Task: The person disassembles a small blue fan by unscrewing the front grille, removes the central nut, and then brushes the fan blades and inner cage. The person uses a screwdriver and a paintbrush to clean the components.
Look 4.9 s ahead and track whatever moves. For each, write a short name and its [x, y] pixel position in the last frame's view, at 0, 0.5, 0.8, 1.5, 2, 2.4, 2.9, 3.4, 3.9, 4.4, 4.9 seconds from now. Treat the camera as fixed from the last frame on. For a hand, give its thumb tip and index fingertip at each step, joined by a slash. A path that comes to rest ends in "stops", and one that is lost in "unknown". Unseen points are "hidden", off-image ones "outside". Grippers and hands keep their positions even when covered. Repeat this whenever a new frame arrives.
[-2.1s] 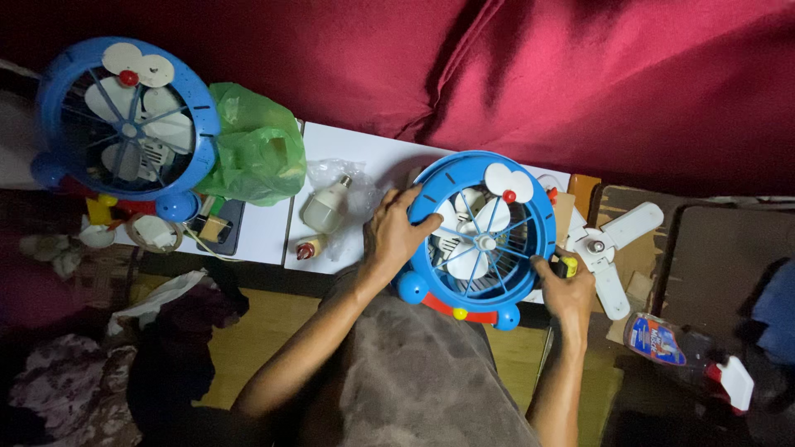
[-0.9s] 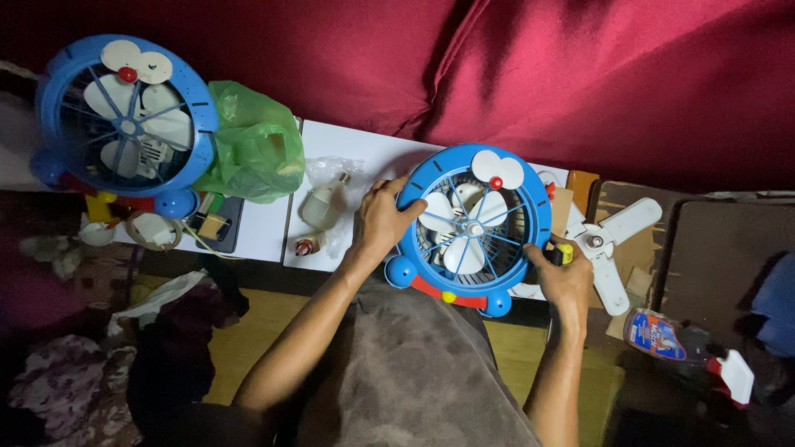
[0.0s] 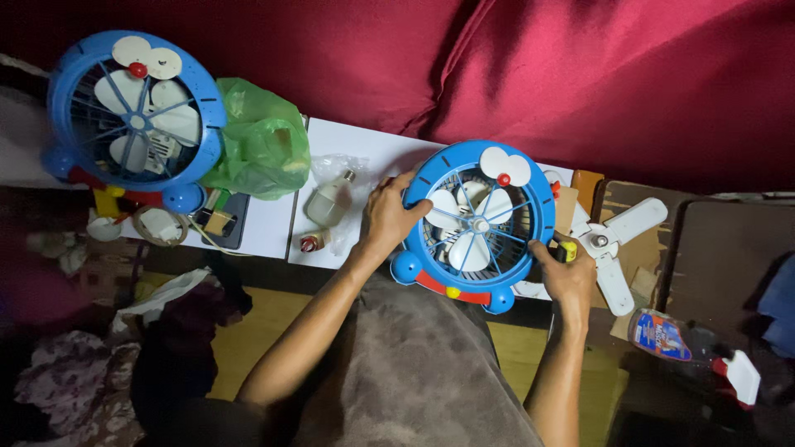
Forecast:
long screwdriver with yellow and black handle: [566, 255] [560, 255] [557, 258] [546, 260] [536, 252] [542, 250] [554, 239] [546, 237] stops
left hand: [429, 202]/[412, 172] [432, 205]/[418, 184] [430, 207]/[413, 167] [423, 206]/[409, 166] [414, 200]/[403, 166] [417, 193]/[399, 166] [415, 198]/[396, 175] [423, 213]/[391, 183] [420, 212]/[390, 182] [415, 213]/[387, 185] [416, 214]/[392, 189]
right hand: [534, 242]/[552, 236] [533, 246]/[549, 237] [530, 249]/[544, 240] [522, 250]/[537, 237] [512, 244]/[526, 234] [519, 236]/[529, 225] [531, 228]/[541, 214] [525, 229]/[531, 220] [526, 228]/[540, 213] stops

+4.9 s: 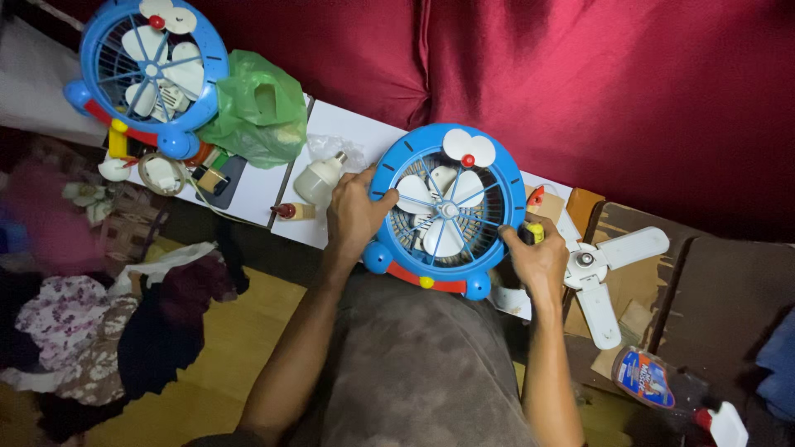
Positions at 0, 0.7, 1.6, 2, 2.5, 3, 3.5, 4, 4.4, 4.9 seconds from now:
long screwdriver with yellow and black handle: [532, 236] [531, 236] [532, 235] [536, 226] [529, 188] [528, 189] [681, 254] [643, 235] [597, 220] [587, 220]
left hand: [394, 194]/[376, 168] [395, 193]/[372, 169] [402, 188]/[379, 160] [408, 177]/[388, 152] [435, 152]/[420, 127] [430, 152]/[410, 124] [416, 188]/[386, 139] [430, 213]/[431, 198] stops
right hand: [504, 229]/[526, 220] [502, 228]/[522, 221] [502, 226]/[520, 215] [509, 215]/[526, 202] [502, 185]/[513, 170] [500, 187]/[512, 173] [772, 186]/[758, 173] outside/[775, 239] [776, 229]/[700, 210] [735, 225]/[670, 204]

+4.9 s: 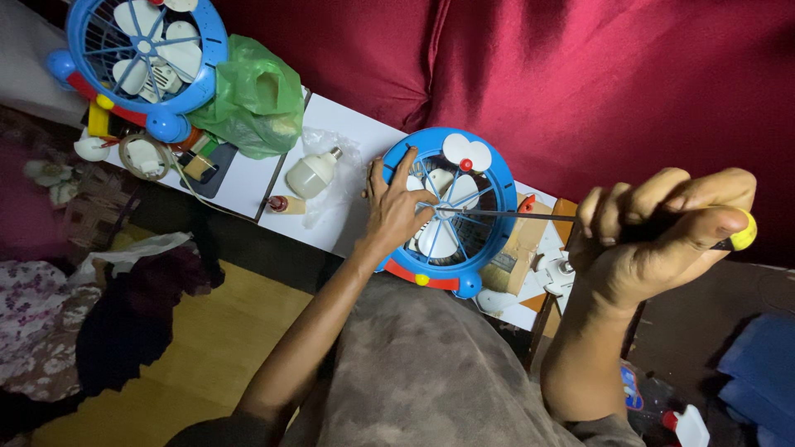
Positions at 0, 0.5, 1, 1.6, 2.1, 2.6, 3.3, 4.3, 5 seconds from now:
long screwdriver with yellow and black handle: [602, 222] [602, 226] [580, 252] [566, 254] [565, 241] [587, 239] [587, 245] [590, 237] [588, 233]
right hand: [745, 230]/[679, 211] [722, 268]/[635, 211] [665, 330]/[694, 263] [642, 322]/[646, 256] [603, 276]/[684, 263] [686, 292]/[730, 256] [641, 270]/[737, 266] [651, 280]/[735, 255] [654, 281]/[725, 229]

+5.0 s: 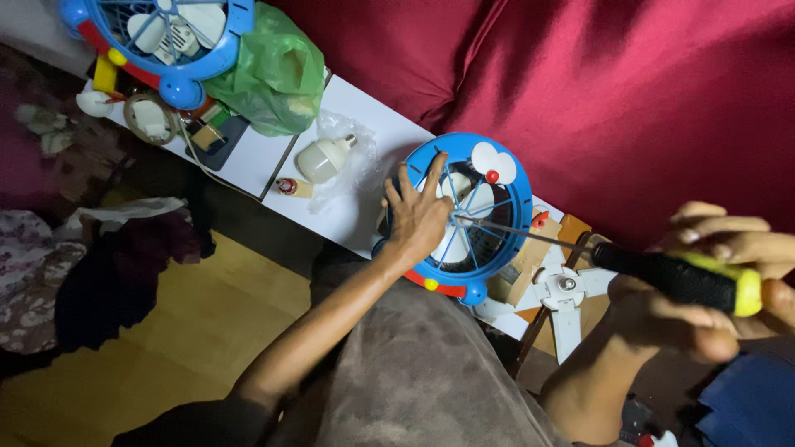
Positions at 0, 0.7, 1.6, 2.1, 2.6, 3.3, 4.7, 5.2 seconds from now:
long screwdriver with yellow and black handle: [621, 260] [614, 255] [605, 250] [602, 261] [606, 261] [605, 257] [600, 264] [613, 271]
right hand: [688, 318]/[769, 275] [723, 348]/[762, 260] [652, 279]/[720, 257] [661, 308]/[727, 276] [667, 314]/[730, 282] [671, 324]/[706, 272] [693, 323]/[716, 272] [674, 322]/[737, 286]

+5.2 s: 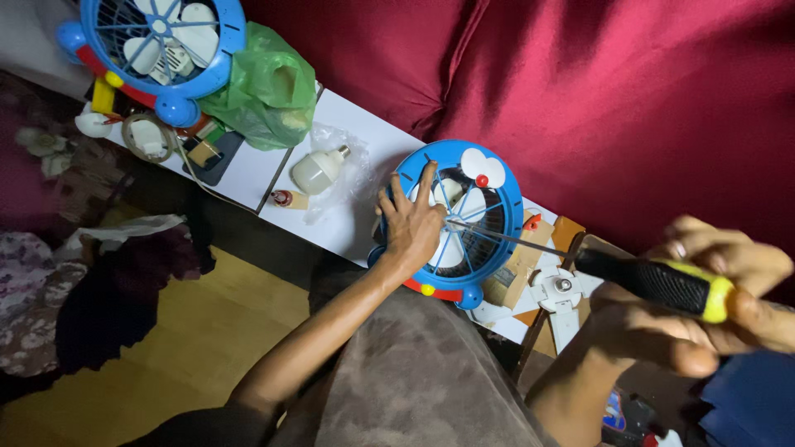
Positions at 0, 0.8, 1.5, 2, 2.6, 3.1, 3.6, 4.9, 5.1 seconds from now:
right hand: [665, 314]/[727, 275] [690, 296]/[718, 273] [703, 307]/[725, 273] [694, 297]/[724, 267] [695, 340]/[727, 297] [657, 337]/[719, 302] [698, 338]/[733, 300] [675, 340]/[715, 298] [648, 328]/[717, 287]

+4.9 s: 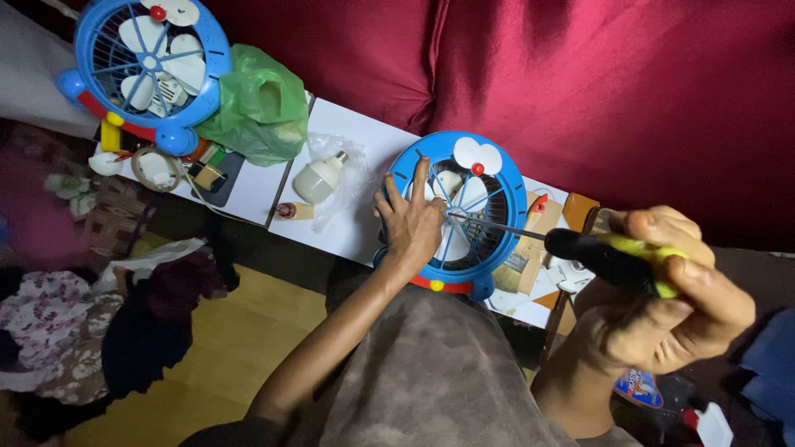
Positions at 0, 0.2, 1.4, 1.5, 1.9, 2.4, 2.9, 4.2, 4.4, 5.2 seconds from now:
long screwdriver with yellow and black handle: [574, 246] [576, 250] [588, 252] [588, 250] [572, 268] [577, 258] [573, 256] [568, 245] [564, 253] [563, 257]
left hand: [435, 211]/[437, 211] [438, 213]/[440, 210] [455, 225]/[455, 207] [454, 224]/[454, 208] [456, 224]/[456, 207] [458, 225]/[457, 208] [459, 226]/[459, 209] [442, 218]/[443, 204] [441, 218]/[443, 208] [439, 219]/[439, 210]
right hand: [647, 320]/[688, 272] [619, 309]/[688, 261] [671, 312]/[723, 280] [675, 314]/[723, 276] [614, 337]/[695, 309] [640, 322]/[691, 286] [635, 329]/[697, 289] [619, 290]/[691, 267] [602, 311]/[672, 279] [605, 309]/[684, 272]

